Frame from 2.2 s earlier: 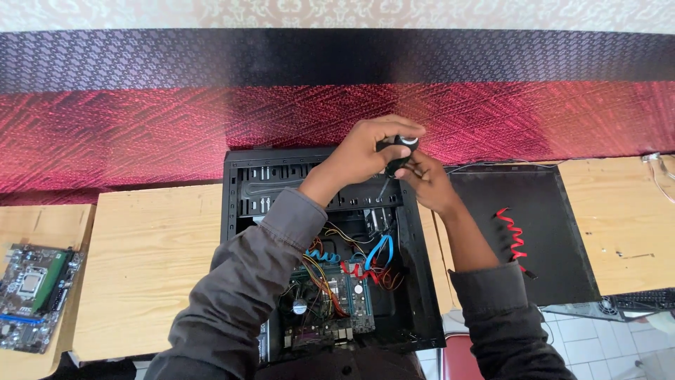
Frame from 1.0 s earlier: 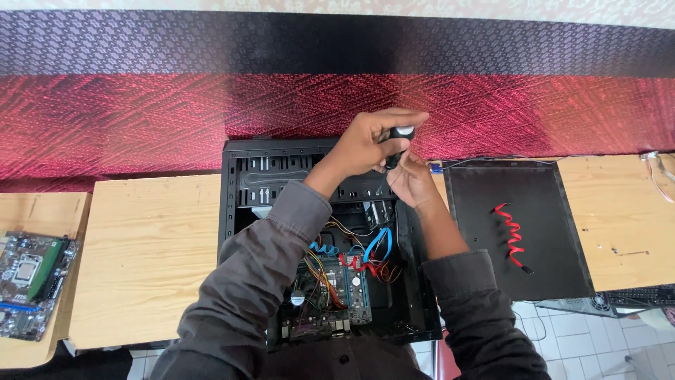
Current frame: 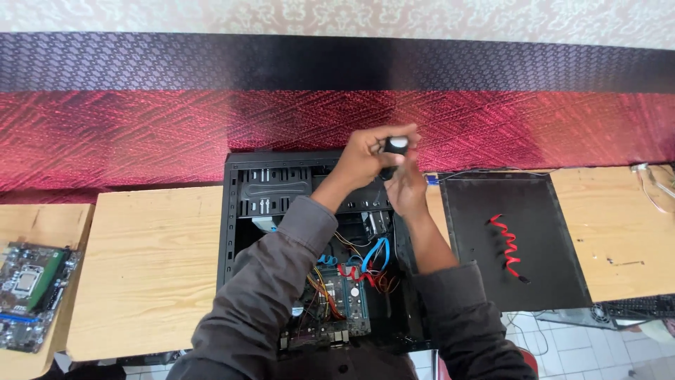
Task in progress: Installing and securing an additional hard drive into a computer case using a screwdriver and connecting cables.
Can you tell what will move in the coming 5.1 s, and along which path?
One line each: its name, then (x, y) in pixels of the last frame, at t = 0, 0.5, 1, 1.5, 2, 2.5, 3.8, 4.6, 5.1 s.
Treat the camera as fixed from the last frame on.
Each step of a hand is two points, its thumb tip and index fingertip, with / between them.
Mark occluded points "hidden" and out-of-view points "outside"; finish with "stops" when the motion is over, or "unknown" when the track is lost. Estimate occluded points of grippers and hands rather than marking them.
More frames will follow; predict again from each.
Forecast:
left hand: (411, 162)/(417, 127) (400, 147)/(407, 120) (407, 152)/(414, 121) (405, 152)/(413, 114) (406, 157)/(416, 116) (403, 154)/(411, 115) (402, 161)/(406, 110) (408, 165)/(416, 121) (398, 165)/(416, 124)
right hand: (413, 152)/(392, 136) (384, 164)/(402, 152) (388, 165)/(395, 149) (418, 152)/(397, 139) (394, 168)/(401, 161) (400, 167)/(399, 154) (393, 171)/(399, 158) (394, 172)/(397, 151) (419, 163)/(392, 155)

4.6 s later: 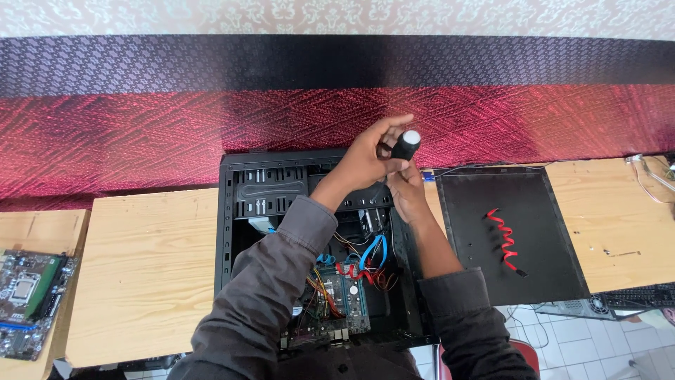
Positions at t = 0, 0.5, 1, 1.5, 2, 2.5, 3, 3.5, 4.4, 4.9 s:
green-handled screwdriver: (397, 163) (395, 167) (389, 167) (391, 165) (400, 165) (440, 192) (436, 239) (437, 239) (434, 237) (379, 248)
small screw: hidden hidden hidden hidden hidden hidden hidden (378, 200) (359, 202) (353, 266)
left hand: (404, 161)/(410, 117) (394, 162)/(410, 120) (407, 174)/(410, 139) (399, 167)/(404, 132) (379, 178)/(370, 141) (367, 205)/(379, 196) (370, 204)/(376, 201) (367, 207)/(373, 204) (360, 202)/(362, 199) (356, 270)/(351, 256)
right hand: (390, 169)/(393, 148) (414, 159)/(388, 152) (386, 183)/(396, 165) (395, 169)/(388, 157) (393, 172)/(401, 150) (453, 185)/(441, 184) (451, 233)/(436, 228) (449, 234)/(436, 229) (442, 234)/(440, 226) (355, 275)/(354, 263)

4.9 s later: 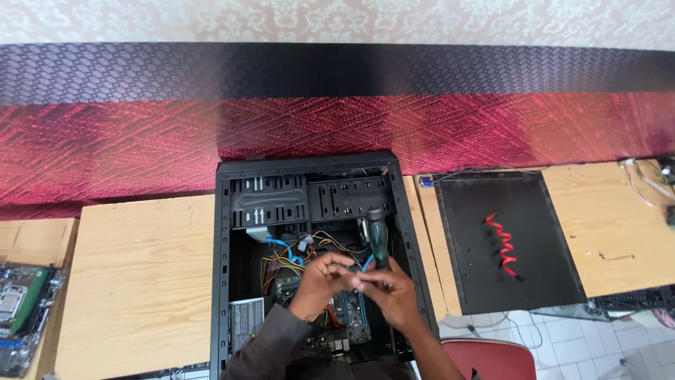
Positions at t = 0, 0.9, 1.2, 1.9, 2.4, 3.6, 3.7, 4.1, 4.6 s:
green-handled screwdriver: (382, 259) (346, 288) (330, 280) (284, 249) (259, 251) (182, 259) stops
small screw: (355, 277) hidden hidden hidden (479, 268) stops
left hand: (358, 281)/(353, 266) (321, 264)/(322, 259) (290, 267)/(297, 256) (265, 285)/(267, 272) (277, 284)/(278, 254) (215, 278)/(202, 255) stops
right hand: (359, 286)/(357, 275) (404, 283)/(398, 278) (488, 259)/(497, 259) (485, 261)/(487, 255) (366, 259)/(366, 248) (381, 232)/(383, 226) (380, 231)/(386, 221) (376, 231)/(389, 218) (374, 237)/(389, 219)

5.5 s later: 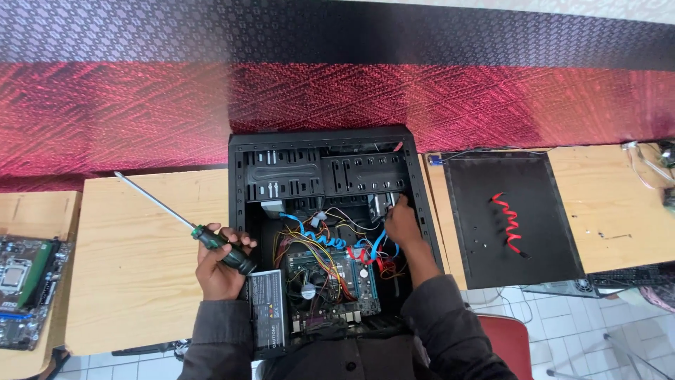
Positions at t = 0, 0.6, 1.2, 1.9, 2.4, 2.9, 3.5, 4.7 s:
green-handled screwdriver: (196, 231) (196, 231) (260, 262) (220, 239) (171, 238) (169, 234) (169, 230) (192, 237)
hard drive: (393, 202) (398, 230) (394, 269) (278, 276) (221, 288) (221, 283) (223, 282) (251, 273)
looped blue SATA cable: (380, 242) (380, 242) (380, 242) (380, 242) (407, 232) (398, 225) (393, 218) (394, 221)
left hand: (230, 248)/(218, 225) (232, 249)/(219, 233) (296, 284)/(285, 281) (250, 281)/(275, 242) (176, 293)/(227, 237) (175, 285)/(222, 236) (177, 282)/(224, 234) (219, 274)/(246, 246)
right hand: (391, 213)/(401, 198) (403, 259)/(415, 249) (419, 319)/(432, 296) (320, 313)/(315, 295) (386, 260)/(384, 247) (364, 251)/(364, 252) (358, 243)/(360, 248) (341, 246)/(340, 239)

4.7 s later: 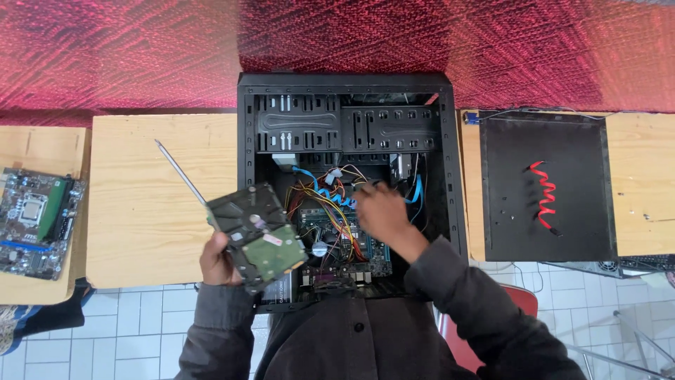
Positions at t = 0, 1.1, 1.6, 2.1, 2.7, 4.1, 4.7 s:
green-handled screwdriver: (195, 192) (238, 201) (267, 234) (266, 222) stops
hard drive: (256, 235) (307, 140) (304, 134) stops
left hand: (224, 233)/(254, 205) (258, 223)/(255, 207) (276, 262)/(257, 259) (275, 243)/(257, 242) (310, 246)/(306, 234) (374, 225)/(371, 212) (357, 228)/(361, 227)
right hand: (356, 211)/(355, 202) (324, 161)/(332, 151) (323, 162)/(334, 139) (327, 167)/(336, 142) (413, 170)/(403, 167) (374, 201)/(380, 207) (377, 204)/(382, 206)

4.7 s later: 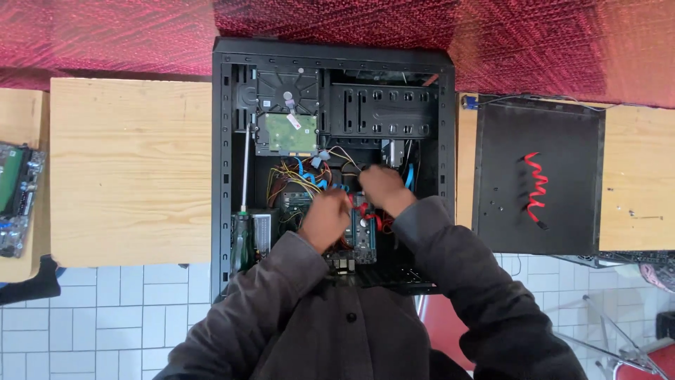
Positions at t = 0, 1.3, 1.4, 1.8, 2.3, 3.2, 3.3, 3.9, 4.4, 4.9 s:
left hand: (344, 214)/(349, 213) (366, 253)/(364, 240) (365, 252)/(365, 238) (367, 253)/(371, 234) (376, 251)/(376, 232) (384, 259)/(376, 234) (385, 257)/(378, 231) (378, 261)/(374, 233) (381, 256)/(376, 233) (380, 264)/(377, 236)

